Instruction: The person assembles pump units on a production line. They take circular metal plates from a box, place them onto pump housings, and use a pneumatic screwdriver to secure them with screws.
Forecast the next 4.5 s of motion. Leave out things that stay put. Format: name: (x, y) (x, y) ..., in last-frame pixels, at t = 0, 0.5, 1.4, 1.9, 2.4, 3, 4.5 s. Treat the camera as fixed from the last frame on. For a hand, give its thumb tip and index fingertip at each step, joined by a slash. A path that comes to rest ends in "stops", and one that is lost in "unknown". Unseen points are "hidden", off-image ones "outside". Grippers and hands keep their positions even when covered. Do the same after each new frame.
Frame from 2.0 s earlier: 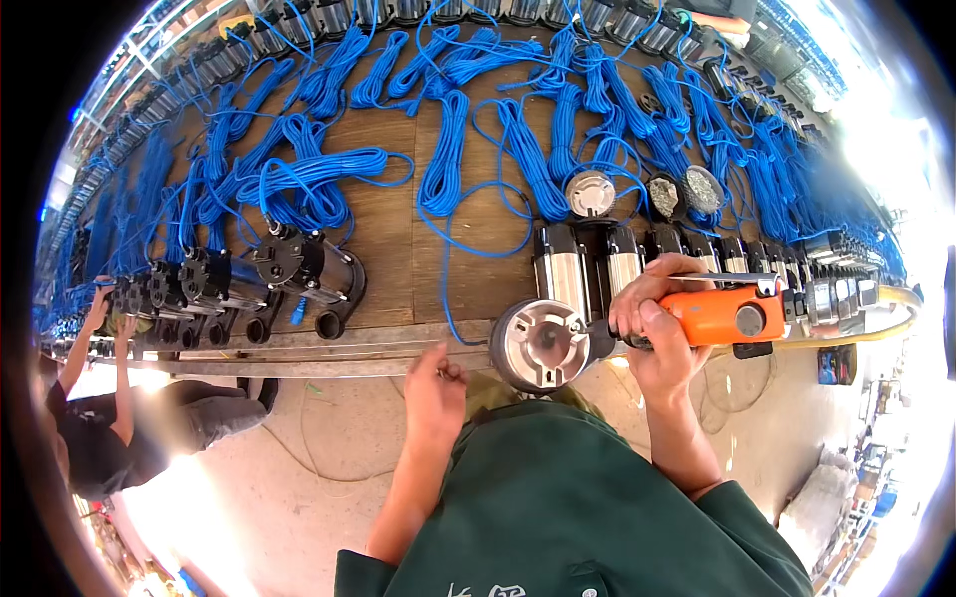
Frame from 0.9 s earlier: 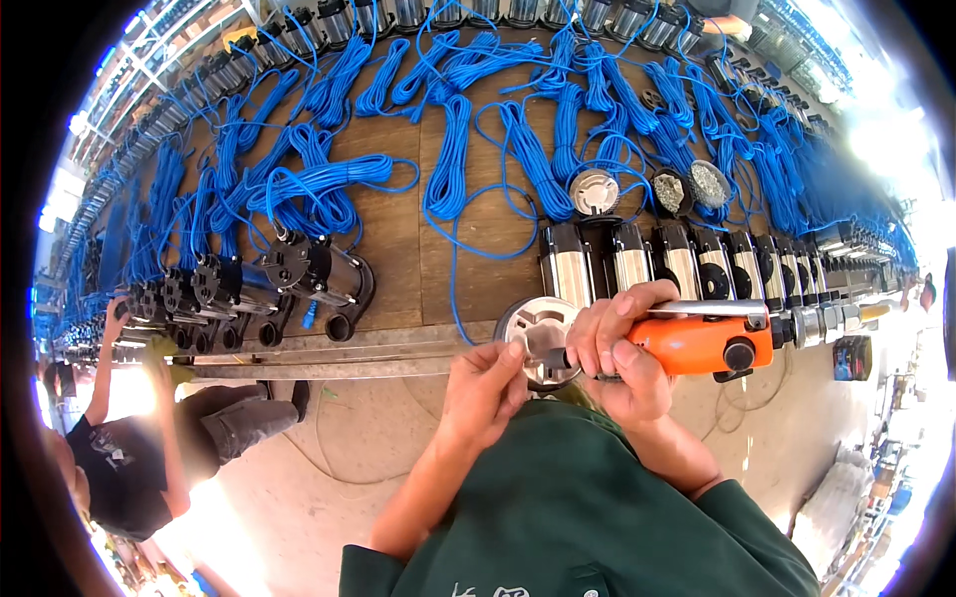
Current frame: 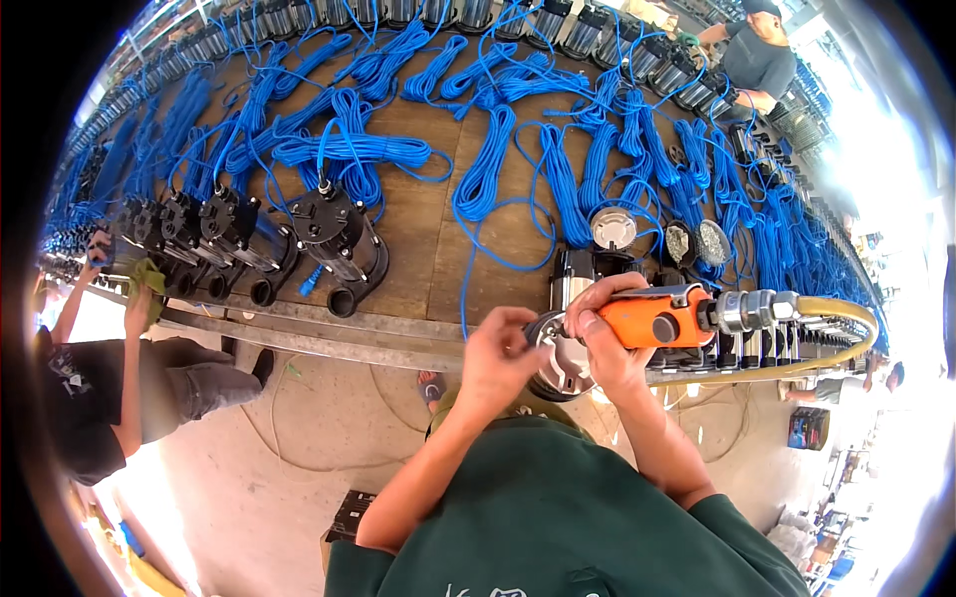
orange pneumatic screwdriver: (645, 319) (735, 359) (738, 391) (729, 405) (683, 403) (701, 395) (671, 305)
steel and black pump with strainer base: (562, 358) (559, 355) (559, 355) (559, 355) (562, 354) (558, 356) (468, 368)
left hand: (537, 341)/(522, 317) (497, 343)/(519, 345) (551, 362)/(568, 376) (557, 373)/(568, 387) (563, 404)/(572, 368) (559, 398)/(562, 367) (489, 409)/(442, 350)
right hand: (581, 317)/(592, 295) (670, 350)/(676, 311) (682, 386)/(693, 358) (672, 402)/(686, 374) (619, 389)/(637, 368) (637, 385)/(645, 362) (506, 332)/(479, 349)

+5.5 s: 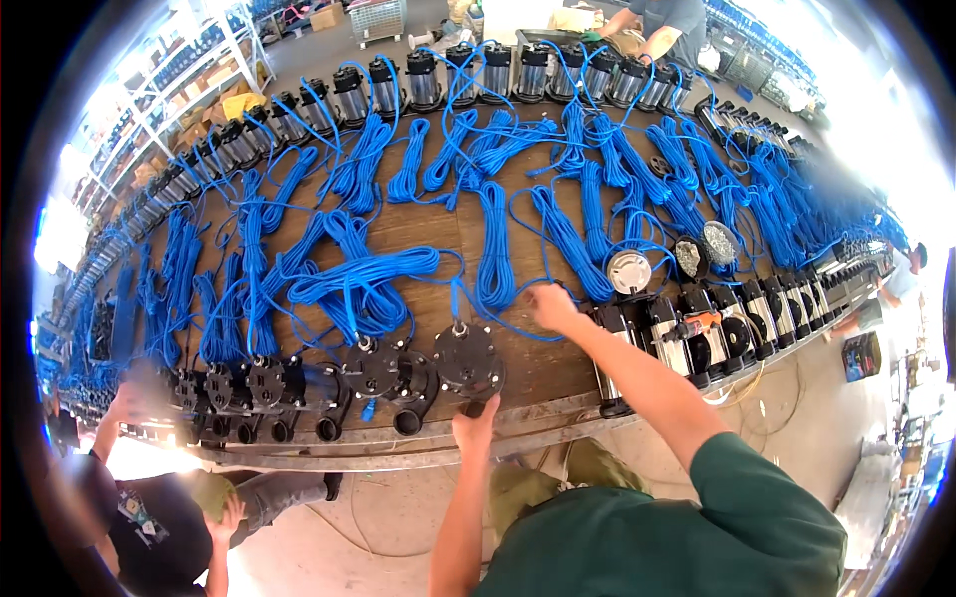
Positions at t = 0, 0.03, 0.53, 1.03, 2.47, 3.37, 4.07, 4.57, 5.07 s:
steel and black pump: (614, 366) (614, 366) (614, 366) (614, 366) (631, 357) (679, 396) (685, 384) (680, 390) (686, 397)
coiled blue cable: (569, 243) (569, 243) (569, 243) (569, 243) (569, 243) (569, 243) (549, 225) stops
left hand: (492, 401)/(479, 408) (491, 403)/(475, 409) (618, 529)/(607, 506) (888, 529)/(905, 492) (661, 494)/(664, 464) (565, 373)/(572, 382) (543, 260)/(511, 266) (552, 389)/(562, 404) (612, 393)/(604, 389)
right hand: (530, 307)/(528, 299) (528, 312)/(525, 305) (539, 313)/(548, 308) (723, 226)/(720, 229) (629, 397)/(635, 385) (711, 362)/(704, 369) (710, 363)/(704, 369) (703, 362)/(699, 371) (712, 365)/(704, 366)

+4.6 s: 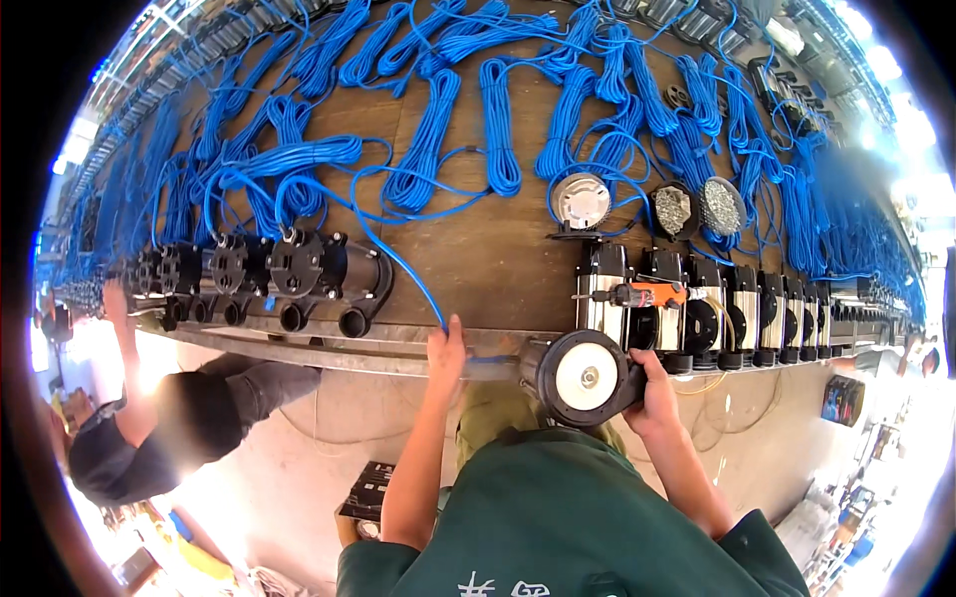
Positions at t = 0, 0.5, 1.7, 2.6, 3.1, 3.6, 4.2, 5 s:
steel and black pump: (580, 376) (586, 395) stops
black circular plate: (578, 234) (578, 234) (565, 228) (578, 396) stops
round steel strainer cover: (580, 201) (580, 201) (578, 192) (633, 229) stops
left hand: (453, 316)/(463, 335) (490, 347)/(486, 339) (481, 344)/(485, 340) (562, 440)/(537, 380) (568, 436)/(559, 374) (558, 431)/(558, 373) (553, 432)/(559, 370) (479, 407)/(470, 390)
right hand: (636, 350)/(626, 358) (642, 359)/(636, 355) (574, 234)/(580, 227) (605, 436)/(596, 431) (612, 433)/(601, 431) (600, 430)/(626, 378) (596, 432)/(623, 387) (704, 209)/(706, 196)

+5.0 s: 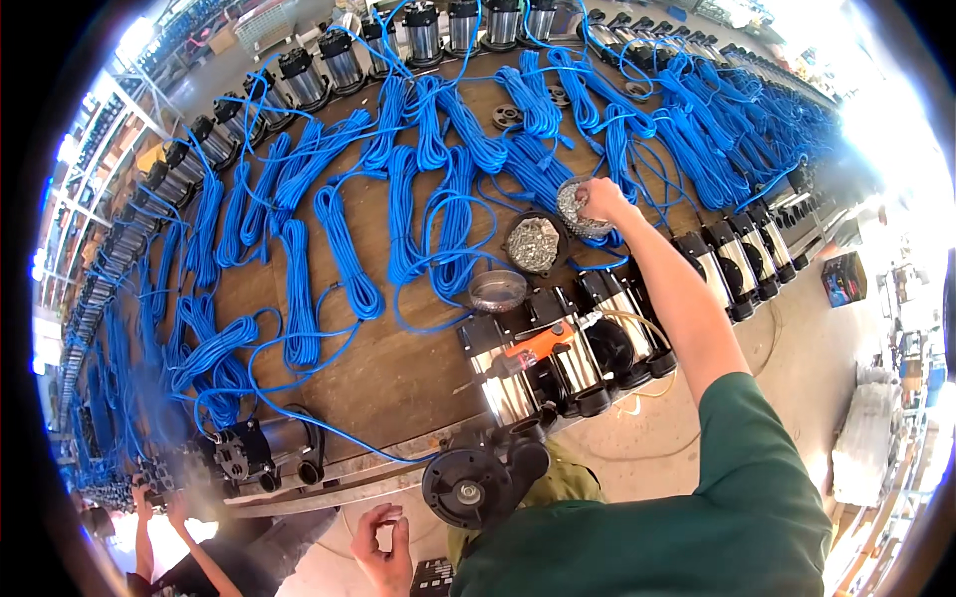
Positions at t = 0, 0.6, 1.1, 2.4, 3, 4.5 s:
orange pneumatic screwdriver: (538, 346) (538, 346) (538, 346) (616, 318) (627, 507) (547, 444)
black circular plate: (468, 488) (468, 488) (468, 488) (468, 488) (468, 488) (489, 470)
handful of small screws: (583, 200) (526, 238) (426, 422) (401, 500) (413, 507) hidden
left hand: (401, 520)/(389, 508) (419, 354)/(462, 352) (385, 384)/(450, 366) (385, 460)/(396, 464) (398, 479)/(415, 472) (468, 487)/(461, 481)
right hand: (579, 215)/(577, 198) (533, 241)/(529, 237) (567, 215)/(573, 211) (594, 314)/(579, 306) (540, 538)/(568, 461) (491, 452)/(485, 422)

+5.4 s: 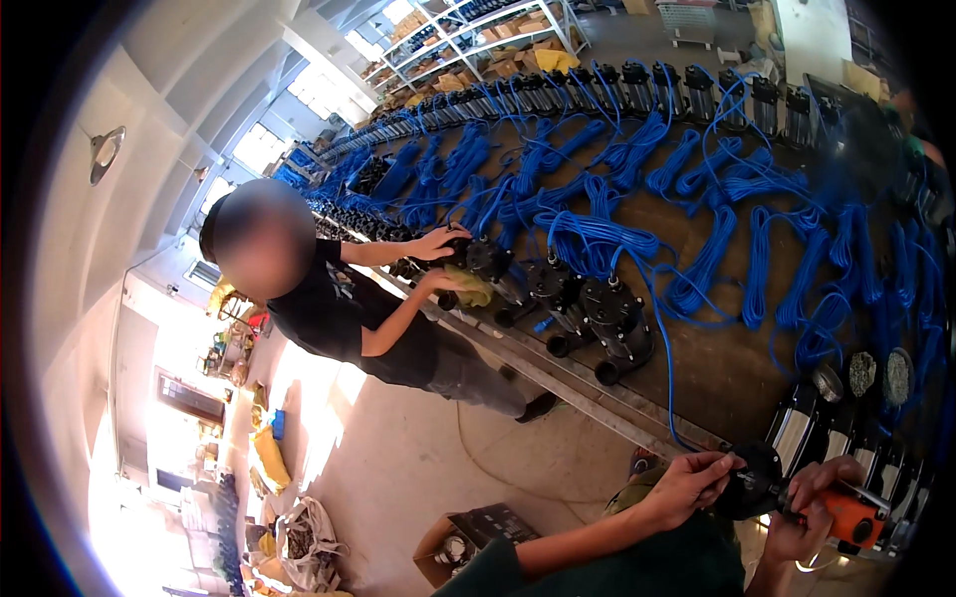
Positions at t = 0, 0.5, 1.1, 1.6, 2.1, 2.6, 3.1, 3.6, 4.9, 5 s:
orange pneumatic screwdriver: (848, 515) (848, 517) (811, 560) (776, 550) (733, 508) (777, 508) (813, 501) (822, 489) (822, 507) (822, 506)
left hand: (725, 459)/(737, 460) (727, 483)/(735, 478) (718, 513)/(727, 506) (714, 513)/(730, 496) (714, 482)/(724, 467) (672, 438)/(682, 445) (715, 435)/(722, 453) (712, 449)/(718, 444) (723, 438)/(730, 454) (724, 438)/(731, 454)
right hand: (818, 499)/(840, 462) (819, 505)/(838, 467) (777, 553)/(811, 519) (753, 523)/(776, 508) (714, 506)/(736, 483) (747, 496)/(768, 467) (779, 481)/(801, 457) (788, 473)/(806, 452) (795, 489)/(822, 457) (796, 489)/(822, 457)

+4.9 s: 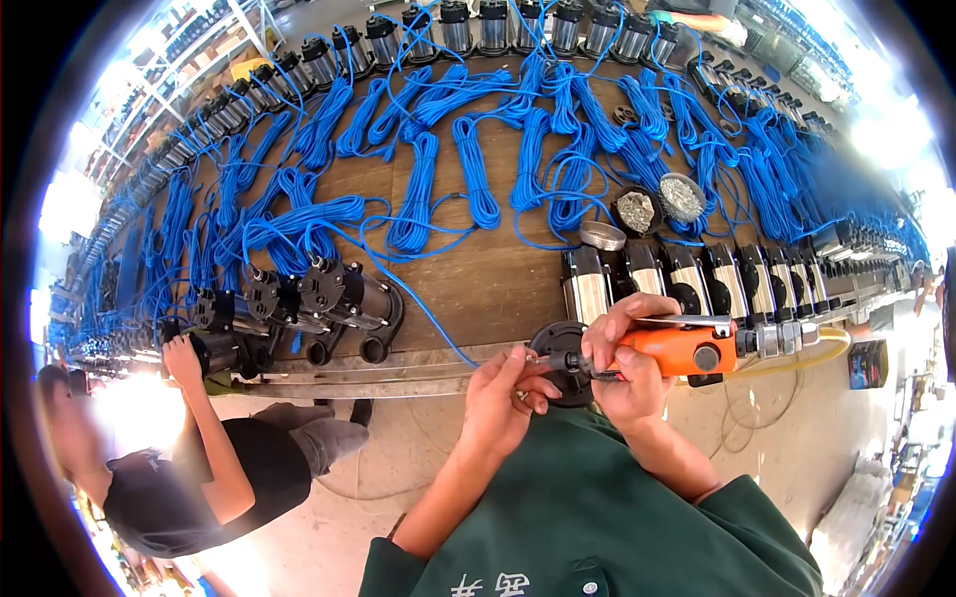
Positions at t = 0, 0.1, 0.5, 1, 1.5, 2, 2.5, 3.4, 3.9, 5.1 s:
orange pneumatic screwdriver: (672, 351) (672, 350) (671, 344) (655, 320) (632, 311) (613, 301) (681, 308) (740, 308) (700, 329) (766, 333)
handful of small screws: (526, 376) (525, 376) (519, 389) hidden hidden hidden hidden (603, 322) hidden (605, 343)
left hand: (513, 347)/(533, 357) (514, 346)/(533, 356) (517, 343)/(532, 357) (539, 326)/(548, 331) (536, 330)/(539, 332) (535, 333)/(536, 338) (566, 295)/(570, 307) (593, 314)/(598, 324) (586, 322)/(589, 329) (592, 320)/(597, 323)
right hand: (625, 353)/(634, 306) (625, 353)/(634, 306) (624, 347)/(632, 302) (597, 320)/(614, 282) (579, 312)/(583, 279) (567, 300)/(570, 268) (643, 302)/(651, 278) (709, 309)/(714, 274) (659, 331)/(669, 296) (734, 336)/(742, 299)

